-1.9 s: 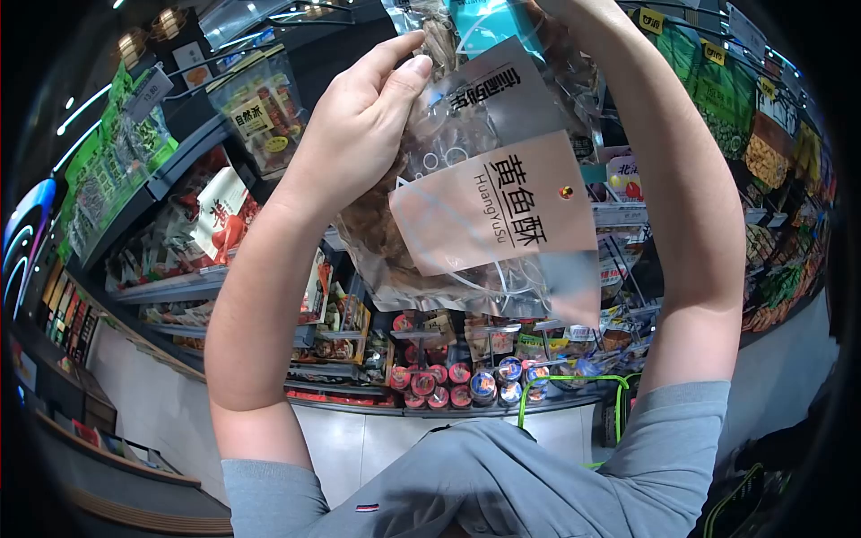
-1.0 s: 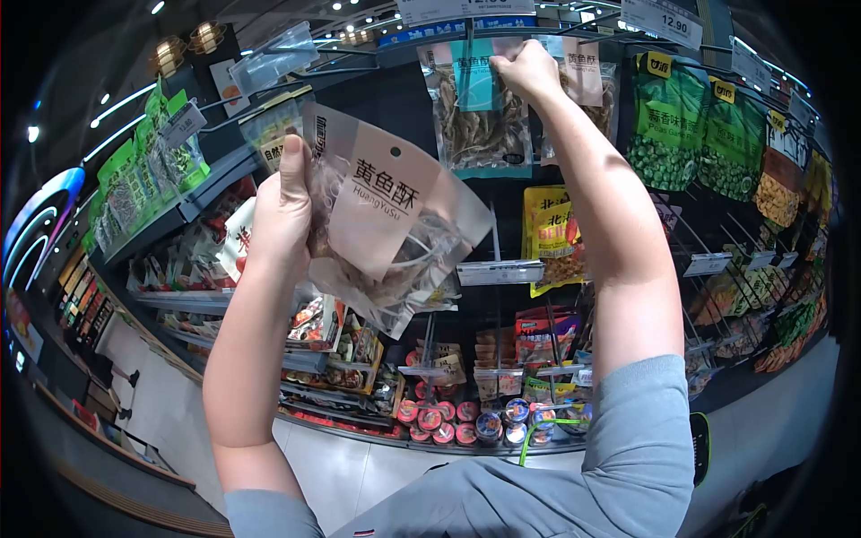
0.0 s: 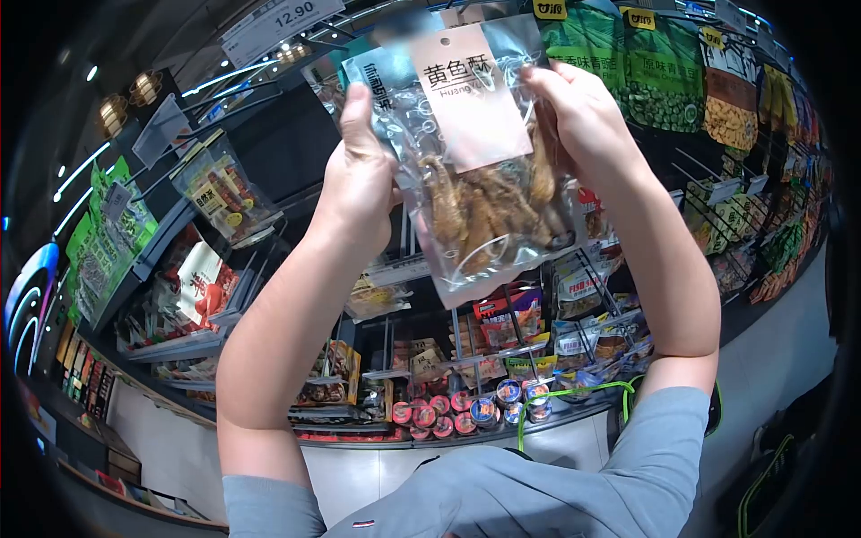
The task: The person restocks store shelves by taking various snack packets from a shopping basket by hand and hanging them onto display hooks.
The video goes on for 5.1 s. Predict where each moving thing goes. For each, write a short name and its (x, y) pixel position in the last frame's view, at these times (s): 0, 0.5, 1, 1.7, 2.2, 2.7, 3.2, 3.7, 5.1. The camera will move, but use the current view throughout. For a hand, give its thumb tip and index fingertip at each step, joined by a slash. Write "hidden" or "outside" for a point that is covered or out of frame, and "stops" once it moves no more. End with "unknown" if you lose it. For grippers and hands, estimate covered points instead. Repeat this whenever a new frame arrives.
clear fish snack bag with pink label: (474, 155) (519, 100) (520, 82) (531, 83) (489, 77) (476, 72) (485, 78) hidden hidden
black shopping basket with green handle: (635, 403) (635, 403) (635, 403) (635, 403) (635, 403) (635, 403) (635, 403) (635, 403) (673, 412)
left hand: (357, 82)/(422, 112) (466, 59)/(473, 77) (484, 36)/(482, 59) (495, 51)/(491, 65) (384, 104)/(368, 92) (307, 428)/(319, 421) outside outside (536, 495)/(534, 498)
right hand: (530, 72)/(519, 88) outside outside outside outside/(494, 2) (475, 10)/(505, 34) (506, 39)/(530, 15) (648, 170)/(662, 150) (686, 472)/(687, 475)

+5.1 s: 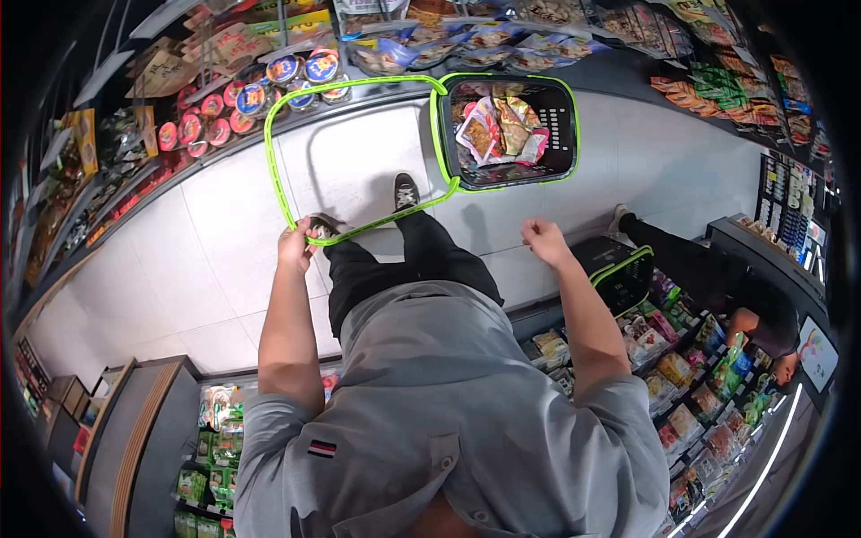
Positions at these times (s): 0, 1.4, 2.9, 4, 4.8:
black shopping basket with green handle: (509, 132) (485, 144) (468, 156) stops
lilac snack packet with red crab: (479, 130) (466, 133) (416, 240) (414, 258) outside
white Fish Skin packet: hidden hidden (500, 176) (468, 151) outside
left hand: (307, 217)/(306, 221) (253, 306)/(253, 304) (400, 255)/(399, 240) (400, 302)/(385, 297) outside/(332, 498)
right hand: (523, 228)/(524, 231) (442, 162)/(440, 147) (459, 288)/(458, 268) (465, 176)/(468, 175) (541, 480)/(548, 482)

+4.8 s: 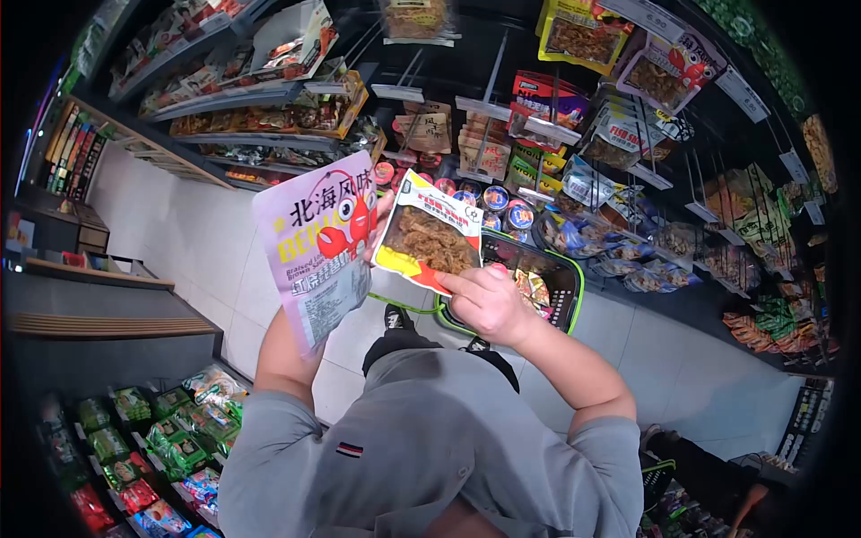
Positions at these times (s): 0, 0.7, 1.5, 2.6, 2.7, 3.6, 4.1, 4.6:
lilac snack packet with red crab: (323, 249) (246, 245) (353, 258) (336, 246) (332, 241) (388, 284) (452, 290) (570, 299)
white Fish Skin packet: (430, 235) (307, 177) (439, 177) (428, 167) (420, 169) (478, 233) (538, 235) (626, 232)
left hand: (351, 197)/(393, 197) (289, 177)/(323, 177) (399, 179)/(406, 194) (367, 170)/(380, 186) (367, 178)/(379, 193) (434, 239)/(435, 248) (487, 238)/(487, 250) (571, 245)/(569, 251)
right hand: (462, 310)/(466, 301) (362, 192)/(388, 166) (487, 187)/(478, 178) (480, 174)/(473, 165) (471, 178)/(463, 170) (516, 231)/(509, 230) (572, 224)/(574, 217) (638, 212)/(633, 212)

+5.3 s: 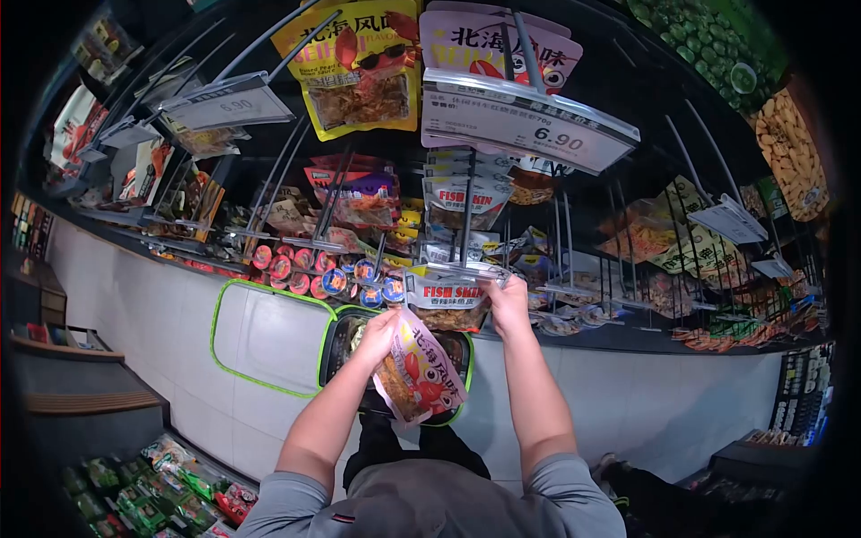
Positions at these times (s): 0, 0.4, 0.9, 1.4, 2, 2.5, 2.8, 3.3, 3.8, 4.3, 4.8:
lilac snack packet with red crab: (417, 367) (416, 365) (411, 368) (411, 371) (396, 368) (388, 344) (395, 363) (331, 401) (303, 408) (361, 389) (432, 334)
white Fish Skin packet: (448, 296) (449, 295) (450, 293) (452, 294) (458, 231) (462, 208) stops
left hand: (398, 315)/(408, 315) (398, 310)/(408, 313) (397, 307)/(406, 309) (398, 307)/(406, 308) (363, 311)/(374, 313) (324, 320)/(345, 319) (331, 344)/(354, 341) (295, 395)/(308, 389) (265, 398)/(277, 387) (292, 346)/(290, 328) (420, 269)/(406, 248)
right hand: (480, 274)/(477, 275) (475, 273)/(475, 274) (477, 274)/(479, 270) (483, 274)/(485, 269) (486, 216)/(488, 216) (472, 305)/(461, 305) (420, 363)/(417, 348) (354, 394)/(354, 382) (327, 408)/(329, 393) (396, 383)/(400, 359) (486, 325)/(488, 299)

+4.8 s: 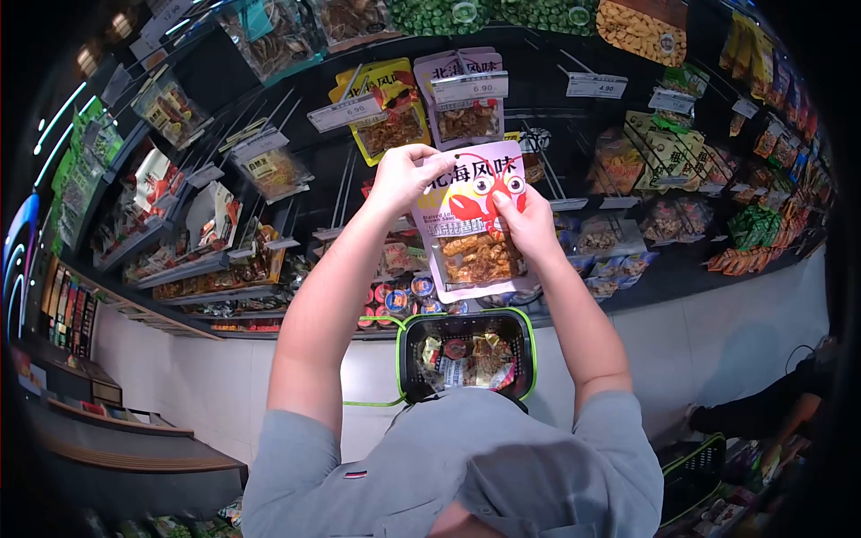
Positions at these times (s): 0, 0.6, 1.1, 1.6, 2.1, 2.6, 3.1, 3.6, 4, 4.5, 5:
lilac snack packet with red crab: (474, 221) (494, 156) (498, 142) (490, 143) (488, 142) (489, 138) (467, 132) (467, 115) stops
left hand: (452, 163)/(444, 165) (459, 117)/(460, 111) (473, 114)/(473, 101) (454, 106)/(453, 99) (456, 103)/(453, 99) (440, 114)/(422, 92) (375, 465)/(376, 467) (368, 460)/(367, 462) (364, 451)/(364, 453) (395, 517)/(395, 520) (427, 516)/(427, 519)
right hand: (498, 194)/(496, 188) (515, 130)/(517, 129) (523, 133)/(523, 127) (512, 120)/(514, 115) (511, 117)/(510, 111) (507, 115)/(508, 112) (487, 94)/(490, 91) (509, 168)/(516, 160) (513, 407)/(515, 408) (495, 383)/(504, 379) (491, 390)/(499, 372)

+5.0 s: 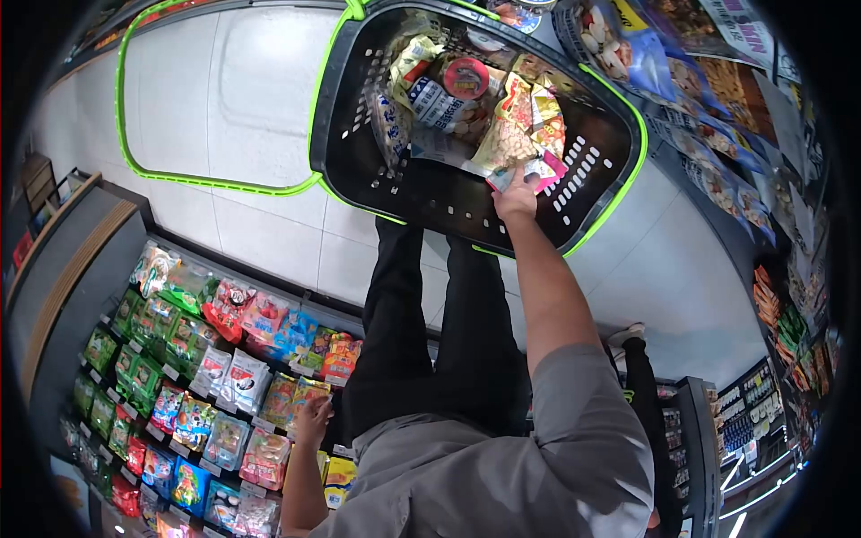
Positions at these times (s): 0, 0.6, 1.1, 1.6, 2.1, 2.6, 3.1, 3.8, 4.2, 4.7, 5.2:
pink and white snack packet: (530, 175) (465, 229) (406, 255) (423, 345) (422, 513) outside hidden hidden hidden hidden hidden
gold peanut packet: (548, 121) (548, 121) (544, 111) (543, 157) outside outside hidden hidden hidden hidden hidden
left hand: (328, 403)/(328, 400) (420, 209)/(459, 219) (404, 253)/(410, 234) (400, 343)/(418, 306) (350, 515)/(407, 518) unknown
right hand: (495, 198)/(523, 170) (496, 282)/(484, 241) (518, 136)/(554, 107) (548, 167)/(560, 147) outside unknown

